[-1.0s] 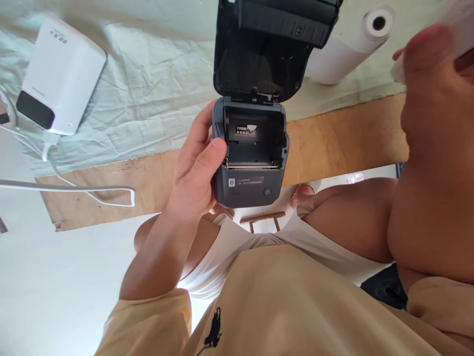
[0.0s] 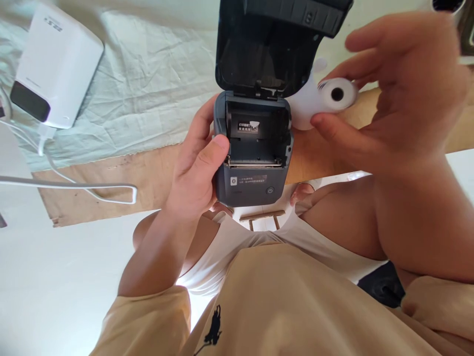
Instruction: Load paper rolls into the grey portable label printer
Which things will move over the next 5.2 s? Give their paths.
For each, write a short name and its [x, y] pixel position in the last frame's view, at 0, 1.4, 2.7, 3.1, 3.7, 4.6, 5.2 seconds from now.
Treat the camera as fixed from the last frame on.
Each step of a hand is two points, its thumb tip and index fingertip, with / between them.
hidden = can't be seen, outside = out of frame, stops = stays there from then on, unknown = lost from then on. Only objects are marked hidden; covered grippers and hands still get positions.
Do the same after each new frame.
grey portable label printer: [253, 148] [253, 148] [251, 162] [252, 153] [255, 148] stops
thick white paper roll: [324, 100] [318, 108] [253, 136] [257, 151] hidden hidden hidden
left hand: [234, 124]/[237, 106] [232, 125]/[236, 106] [227, 149]/[230, 102] [263, 163]/[243, 92] [252, 177]/[225, 97] [230, 166]/[227, 104] [234, 164]/[225, 100]
right hand: [315, 127]/[340, 27] [306, 125]/[303, 84] [271, 142]/[275, 147] [296, 143]/[301, 131] [309, 113]/[305, 96] [268, 159]/[260, 108] [266, 156]/[259, 104]

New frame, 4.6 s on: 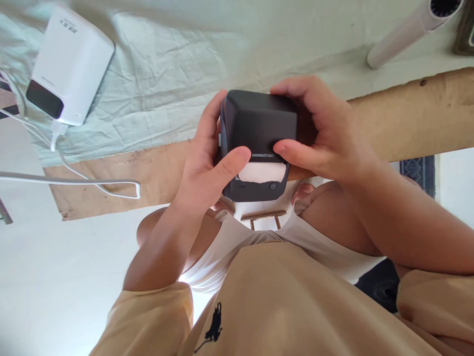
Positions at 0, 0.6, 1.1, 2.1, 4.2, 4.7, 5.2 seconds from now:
left hand: [234, 161]/[233, 100] [239, 159]/[232, 97] [232, 145]/[242, 106] [231, 127]/[243, 116] unknown
right hand: [272, 153]/[265, 105] [270, 151]/[264, 101] [276, 168]/[283, 98] [278, 188]/[289, 167] [272, 179]/[276, 178] [269, 184]/[294, 182] [278, 140]/[303, 119]

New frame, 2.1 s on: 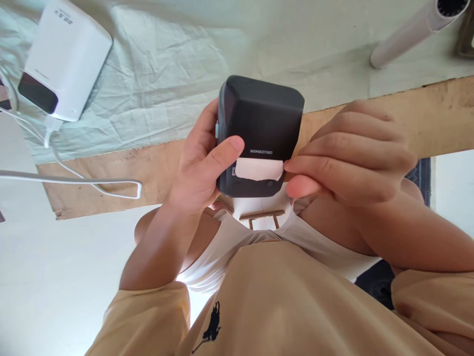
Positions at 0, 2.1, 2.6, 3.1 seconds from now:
right hand: [280, 188]/[291, 166] [273, 178]/[278, 177] [270, 184]/[296, 182] [280, 139]/[307, 118]

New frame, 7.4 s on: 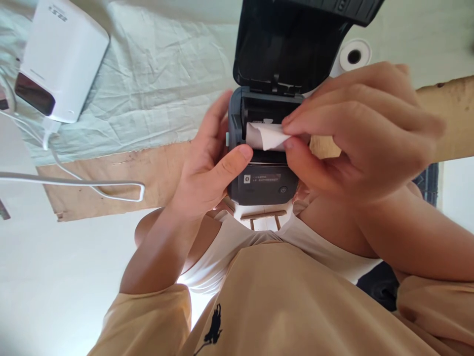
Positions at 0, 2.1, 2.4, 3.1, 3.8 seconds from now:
grey portable label printer: [265, 156] [273, 147] [271, 147] [264, 142] [263, 141]
left hand: [245, 132]/[235, 87] [268, 182]/[238, 87] [259, 166]/[254, 109] [256, 156]/[252, 131] [249, 152]/[256, 129]
right hand: [293, 137]/[282, 141] [377, 102]/[327, 132] [280, 139]/[336, 160] [273, 154]/[313, 161] [273, 151]/[315, 160]

